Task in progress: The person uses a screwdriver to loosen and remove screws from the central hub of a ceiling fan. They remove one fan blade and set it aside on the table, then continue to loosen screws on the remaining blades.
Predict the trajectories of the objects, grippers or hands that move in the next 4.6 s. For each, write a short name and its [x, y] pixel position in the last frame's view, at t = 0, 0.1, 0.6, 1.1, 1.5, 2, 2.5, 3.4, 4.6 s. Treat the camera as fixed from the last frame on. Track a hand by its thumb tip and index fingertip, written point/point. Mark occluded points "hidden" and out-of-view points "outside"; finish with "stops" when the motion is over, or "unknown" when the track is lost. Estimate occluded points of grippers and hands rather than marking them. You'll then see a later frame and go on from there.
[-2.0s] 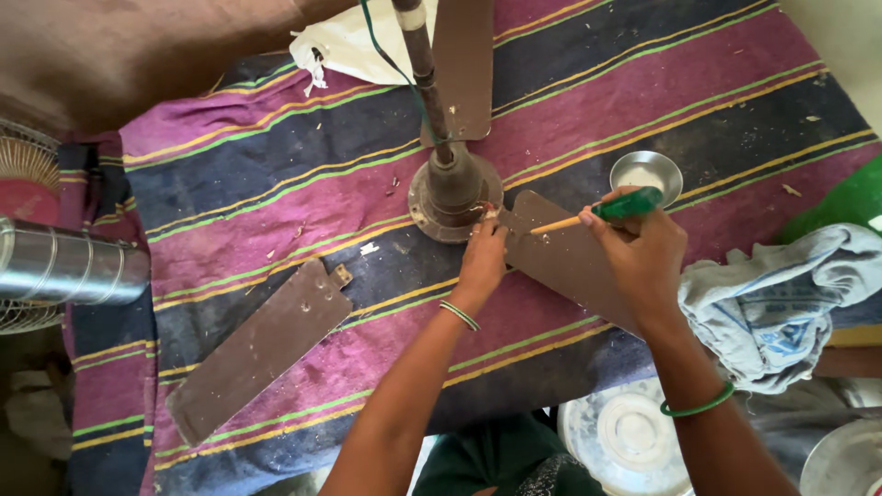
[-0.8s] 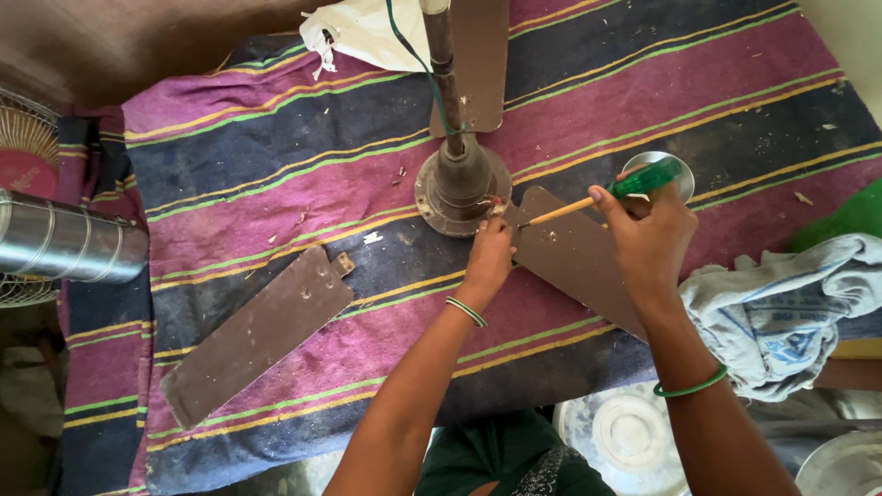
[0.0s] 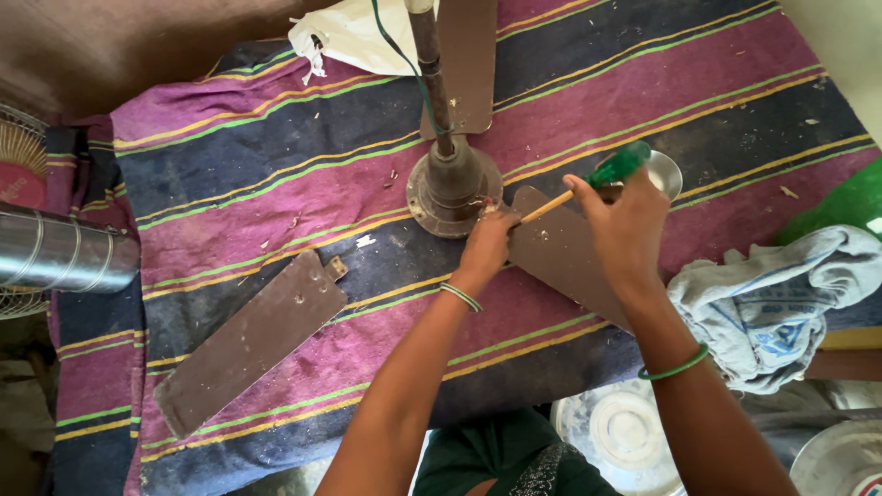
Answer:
green-handled screwdriver: [587, 183] [584, 181] [567, 162] [569, 160] [573, 159] [565, 161] [582, 167] [573, 174] [609, 164]
left hand: [503, 238]/[517, 219] [506, 235]/[520, 221] [519, 227]/[519, 221] [530, 223]/[526, 221] [529, 220]/[525, 219] [527, 220]/[521, 220] [524, 221]/[526, 221] [523, 225]/[522, 224] [545, 209]/[548, 208]
right hand: [568, 179]/[601, 177] [565, 174]/[599, 170] [548, 159]/[580, 147] [553, 152]/[579, 143] [560, 153]/[580, 146] [548, 159]/[576, 148] [571, 162]/[594, 154] [563, 182]/[581, 164] [651, 91]/[628, 139]

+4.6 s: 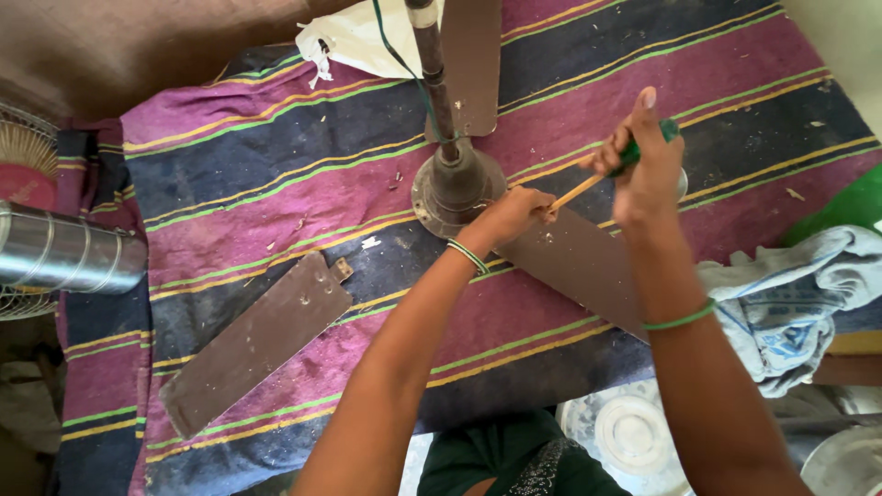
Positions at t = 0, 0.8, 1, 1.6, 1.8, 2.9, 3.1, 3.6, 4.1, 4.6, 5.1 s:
green-handled screwdriver: [611, 168] [608, 173] [614, 171] [586, 157] [565, 159] [519, 158] [517, 148] [511, 157] [498, 166] [512, 162] [528, 163]
left hand: [548, 214]/[551, 213] [547, 217]/[551, 214] [547, 209]/[550, 203] [529, 201]/[535, 191] [516, 203]/[520, 195] [506, 202]/[502, 197] [509, 199]/[500, 194] [505, 207]/[504, 209] [504, 209]/[495, 208] [509, 207]/[499, 205] [513, 209]/[512, 196]
right hand: [651, 96]/[628, 143] [617, 121]/[627, 159] [631, 115]/[638, 157] [592, 99]/[599, 135] [562, 105]/[570, 146] [486, 126]/[511, 150] [491, 99]/[508, 132] [480, 120]/[501, 146] [470, 154]/[498, 163] [483, 138]/[498, 149] [504, 135]/[529, 156]

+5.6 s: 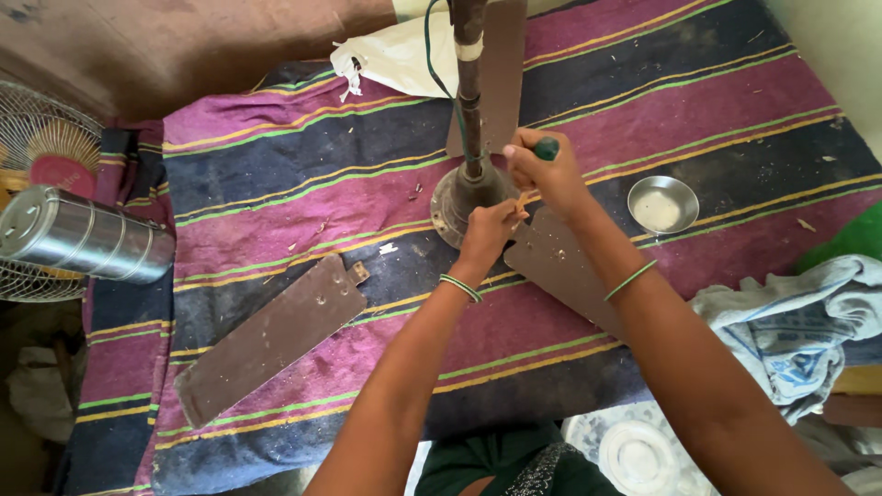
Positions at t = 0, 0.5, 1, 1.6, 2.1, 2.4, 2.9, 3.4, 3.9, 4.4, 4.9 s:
green-handled screwdriver: [533, 175] [528, 181] [511, 185] [539, 180] [529, 182] [529, 180] [520, 184] [526, 185] [545, 182] stops
right hand: [510, 149]/[524, 167] [502, 178]/[526, 185] [483, 191]/[510, 190] [524, 135]/[528, 175] [506, 144]/[520, 177] [503, 151]/[521, 179] [491, 170]/[516, 191] [496, 168]/[516, 187] [523, 150]/[542, 180] [528, 149]/[548, 175] [522, 157]/[542, 178]

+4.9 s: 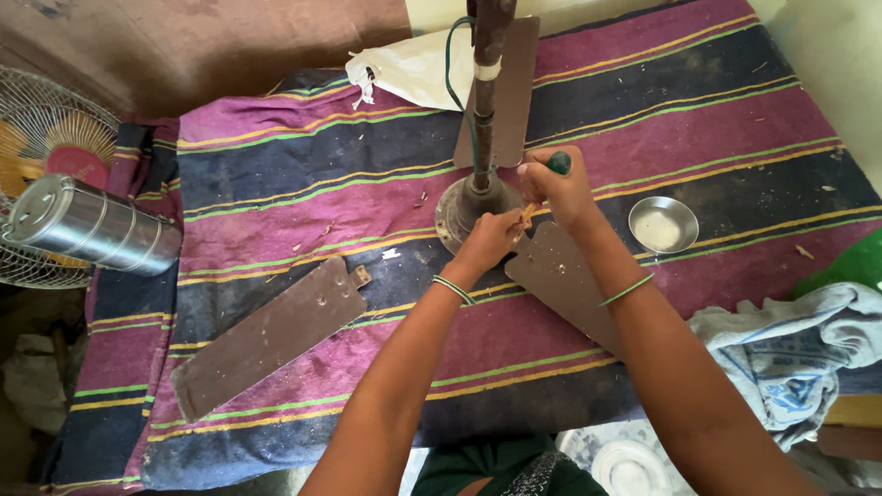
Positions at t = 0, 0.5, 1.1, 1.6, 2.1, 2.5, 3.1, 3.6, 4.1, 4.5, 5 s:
green-handled screwdriver: [544, 186] [533, 190] [531, 195] [519, 202] [533, 199] [523, 188] [531, 194] stops
right hand: [524, 167]/[544, 188] [512, 183]/[532, 198] [537, 150]/[527, 179] [510, 167]/[509, 193] [529, 172]/[538, 181] [502, 168]/[523, 166] [518, 169]/[529, 167] [512, 187]/[532, 177] [507, 197]/[520, 183] [499, 204]/[500, 191] [503, 191]/[524, 185]

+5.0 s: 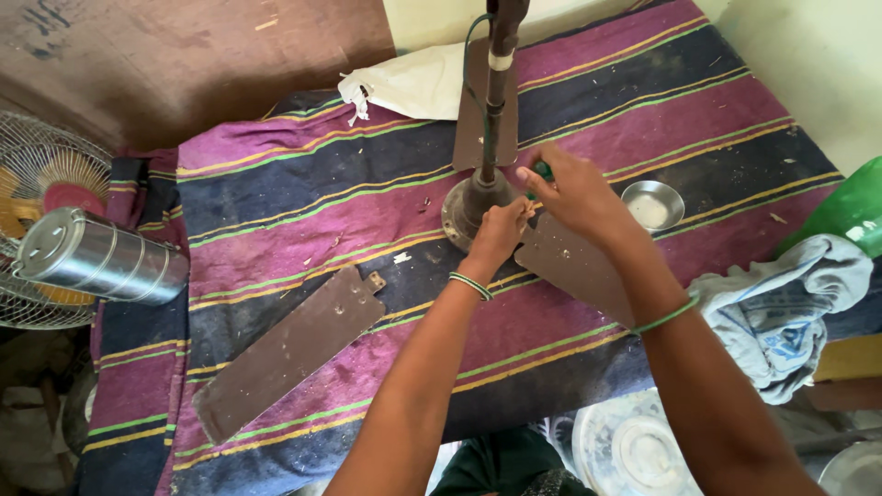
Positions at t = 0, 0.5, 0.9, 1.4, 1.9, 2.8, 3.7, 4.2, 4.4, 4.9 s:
right hand: [520, 172]/[536, 167] [533, 164]/[549, 155] [529, 169]/[542, 159] [529, 182]/[532, 167] [525, 200]/[523, 183] [516, 178]/[515, 164] [529, 183]/[556, 182] [537, 178]/[549, 170] [544, 178]/[551, 165] [538, 187]/[537, 176]

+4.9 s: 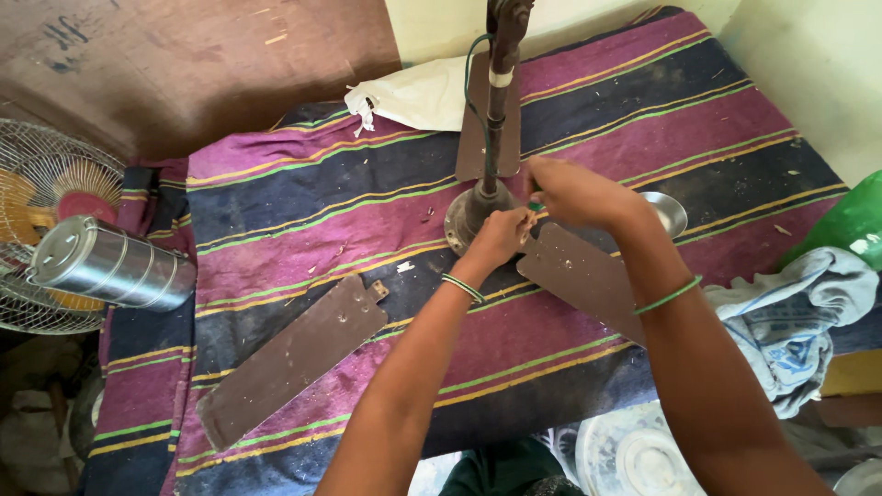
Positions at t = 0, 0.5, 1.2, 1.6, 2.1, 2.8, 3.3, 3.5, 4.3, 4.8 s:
right hand: [536, 200]/[535, 190] [526, 183]/[551, 173] [536, 186]/[544, 177] [530, 197]/[528, 167] [534, 197]/[529, 160] [531, 183]/[552, 175] [524, 190]/[536, 177] [529, 195]/[542, 181] [527, 192]/[552, 178] [526, 196]/[543, 181]

